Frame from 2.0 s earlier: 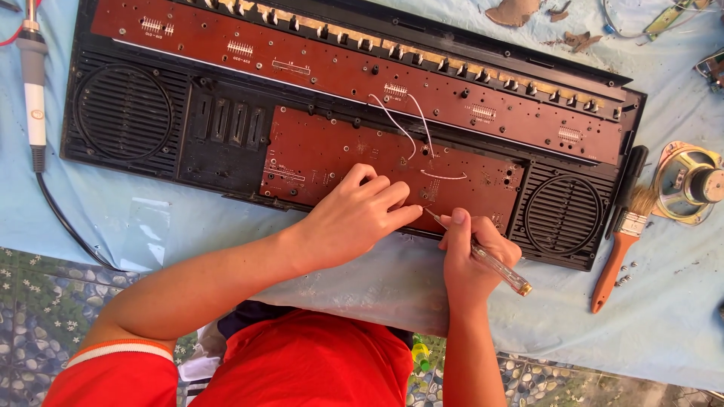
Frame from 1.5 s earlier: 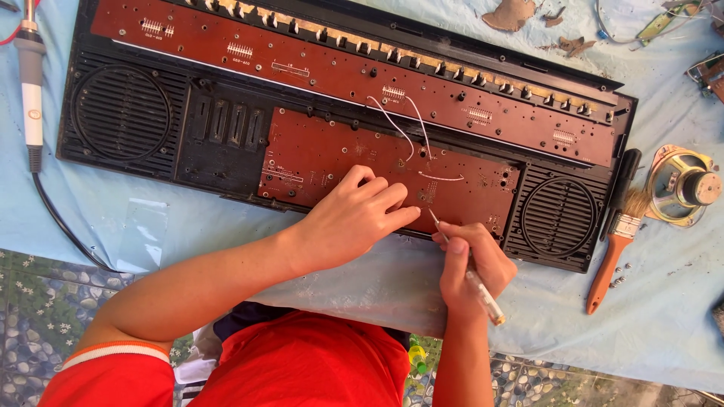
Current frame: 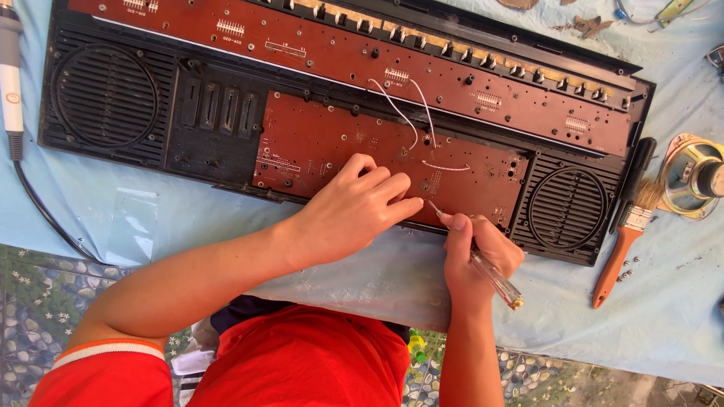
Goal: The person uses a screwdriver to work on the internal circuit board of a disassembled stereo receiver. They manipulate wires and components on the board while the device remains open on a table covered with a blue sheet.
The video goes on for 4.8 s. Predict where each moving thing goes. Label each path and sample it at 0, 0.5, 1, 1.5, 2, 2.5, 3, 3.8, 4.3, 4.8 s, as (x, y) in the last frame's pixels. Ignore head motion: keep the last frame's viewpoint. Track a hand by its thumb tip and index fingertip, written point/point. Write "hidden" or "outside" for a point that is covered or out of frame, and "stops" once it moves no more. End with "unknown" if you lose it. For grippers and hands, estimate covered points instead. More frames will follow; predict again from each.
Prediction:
left hand: (381, 195)/(400, 208) (384, 196)/(400, 210) (384, 197)/(398, 211) (409, 194)/(401, 203) (405, 186)/(405, 195) (412, 191)/(401, 201) (402, 182)/(402, 194) (391, 192)/(396, 206) stops
right hand: (460, 210)/(444, 225) (456, 205)/(440, 223) (454, 206)/(440, 230) (450, 204)/(443, 235) (452, 193)/(439, 223) (454, 196)/(435, 216) (453, 196)/(435, 218) (475, 216)/(442, 223) (458, 207)/(436, 223) (455, 205)/(433, 225)

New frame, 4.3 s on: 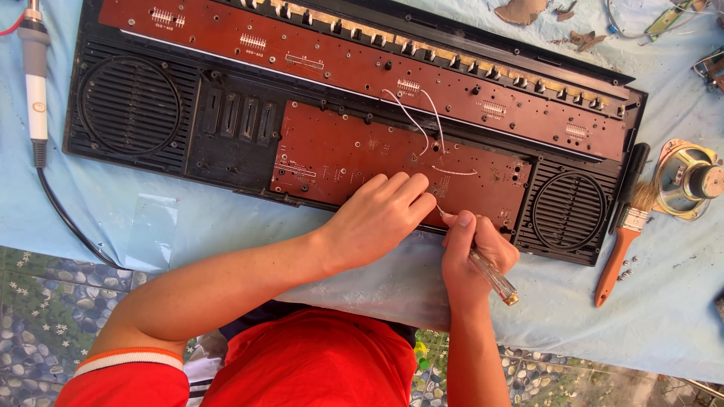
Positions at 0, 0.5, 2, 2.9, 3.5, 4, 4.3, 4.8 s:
clear-handled tester screwdriver: (477, 258) (476, 259) (478, 257) (485, 255) (480, 255) (483, 239) (481, 241) (477, 242)
left hand: (403, 197)/(411, 208) (404, 197)/(412, 208) (420, 207)/(418, 214) (417, 204)/(417, 210) (412, 203)/(418, 207) (408, 191)/(416, 202) (412, 185)/(418, 199) (413, 187)/(418, 201)
right hand: (469, 209)/(447, 225) (466, 208)/(444, 227) (462, 204)/(452, 231) (473, 208)/(448, 220) (465, 204)/(448, 225) (464, 190)/(454, 219) stops

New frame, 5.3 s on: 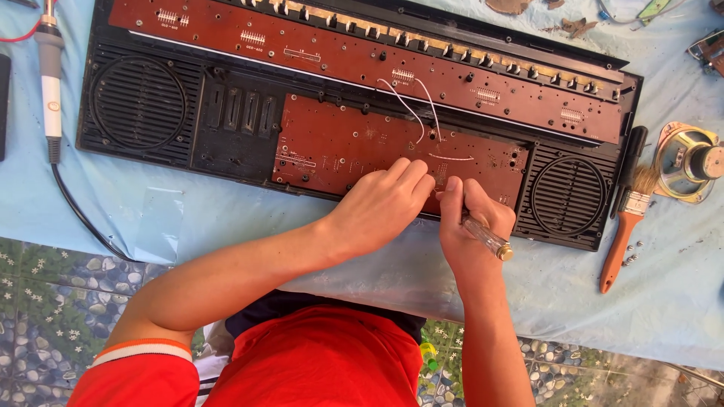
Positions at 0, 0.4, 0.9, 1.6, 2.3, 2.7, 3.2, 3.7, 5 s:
clear-handled tester screwdriver: (473, 227) (473, 227) (472, 232) (466, 233) (464, 232) (482, 234) (489, 236) (482, 235) (463, 244)
left hand: (397, 181)/(410, 194) (412, 193)/(410, 193) (415, 208)/(410, 202) (419, 204)/(408, 205) (413, 202)/(406, 207) (416, 191)/(422, 191) stops
right hand: (455, 177)/(454, 215) (455, 177)/(456, 218) (457, 180)/(448, 215) (456, 182)/(449, 218) (455, 185)/(448, 222) (470, 185)/(459, 226) (483, 192)/(452, 205) (472, 188)/(449, 208) (456, 196)/(453, 232)

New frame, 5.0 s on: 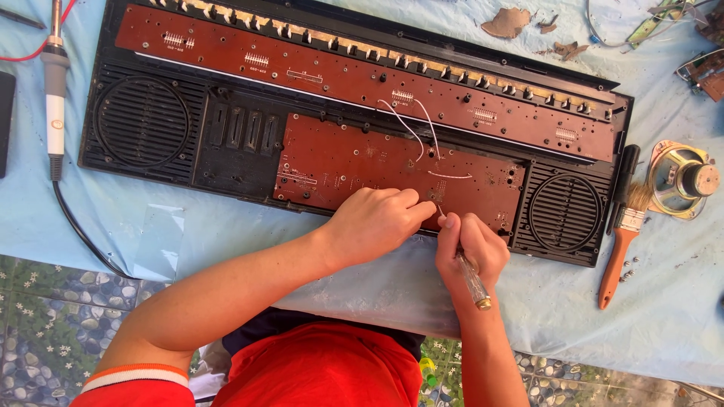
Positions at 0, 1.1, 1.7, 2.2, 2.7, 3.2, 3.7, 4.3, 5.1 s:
clear-handled tester screwdriver: (464, 261) (492, 238) (492, 241) (490, 242) (472, 255) (514, 240) (510, 257) (479, 277) (471, 280)
thin reddish-brown wire: hidden hidden hidden hidden hidden hidden (443, 205) (443, 236) (442, 240)
left hand: (417, 207)/(415, 216) (402, 201)/(426, 207) (399, 203)/(420, 211) (400, 204)/(416, 214) (401, 202)/(418, 211) (398, 204)/(413, 216) (426, 205)/(429, 209) (432, 231)/(444, 233) (435, 235)/(437, 238)
right hand: (455, 214)/(454, 249) (474, 191)/(452, 220) (480, 197)/(451, 219) (479, 200)/(451, 220) (460, 209)/(449, 232) (541, 232)/(468, 217) (529, 245)/(476, 208) (451, 232)/(455, 232) (448, 235)/(454, 239)

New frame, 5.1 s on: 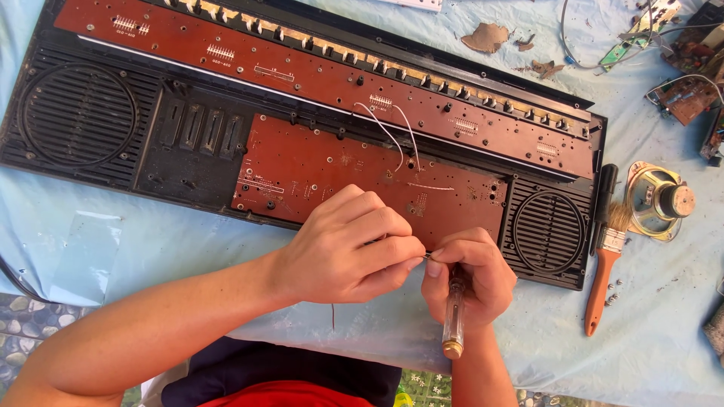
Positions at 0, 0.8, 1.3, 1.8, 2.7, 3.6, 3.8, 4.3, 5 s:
clear-handled tester screwdriver: (456, 305) (454, 280) (512, 294) (480, 258) (479, 269) (467, 271) stops
thin reddish-brown wire: (423, 258) (421, 233) (406, 223) stops
left hand: (416, 250)/(417, 255) (405, 226)/(403, 232) (381, 217)/(372, 232) (380, 222)/(384, 226) (380, 222)/(382, 224) (381, 215)/(385, 226) (380, 216)/(384, 226) (380, 224)/(385, 232) (380, 227)/(390, 228)
right hand: (430, 253)/(436, 258) (444, 228)/(443, 235) (523, 269)/(481, 240) (456, 212)/(431, 230) (452, 220)/(432, 236) (442, 216)/(430, 245) (444, 217)/(430, 245) (438, 217)/(436, 259) (443, 217)/(439, 259)

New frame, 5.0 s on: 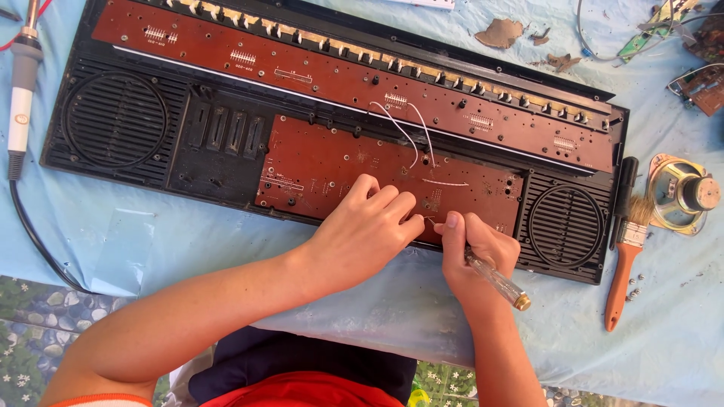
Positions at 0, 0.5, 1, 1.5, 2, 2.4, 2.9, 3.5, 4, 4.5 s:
left hand: (396, 221)/(406, 222) (393, 219)/(404, 223) (394, 220)/(404, 224) (394, 220)/(403, 222) (394, 221)/(404, 222) (394, 221)/(403, 223) (397, 220)/(407, 221) (401, 211)/(399, 223) (404, 206)/(397, 217) (413, 211)/(397, 215)
right hand: (458, 210)/(454, 252) (459, 210)/(443, 236) (463, 209)/(445, 235) (465, 210)/(444, 232) (458, 211)/(446, 240) (462, 211)/(445, 234) (458, 211)/(442, 234) (458, 209)/(444, 238) (471, 210)/(447, 231) (470, 212)/(446, 230)

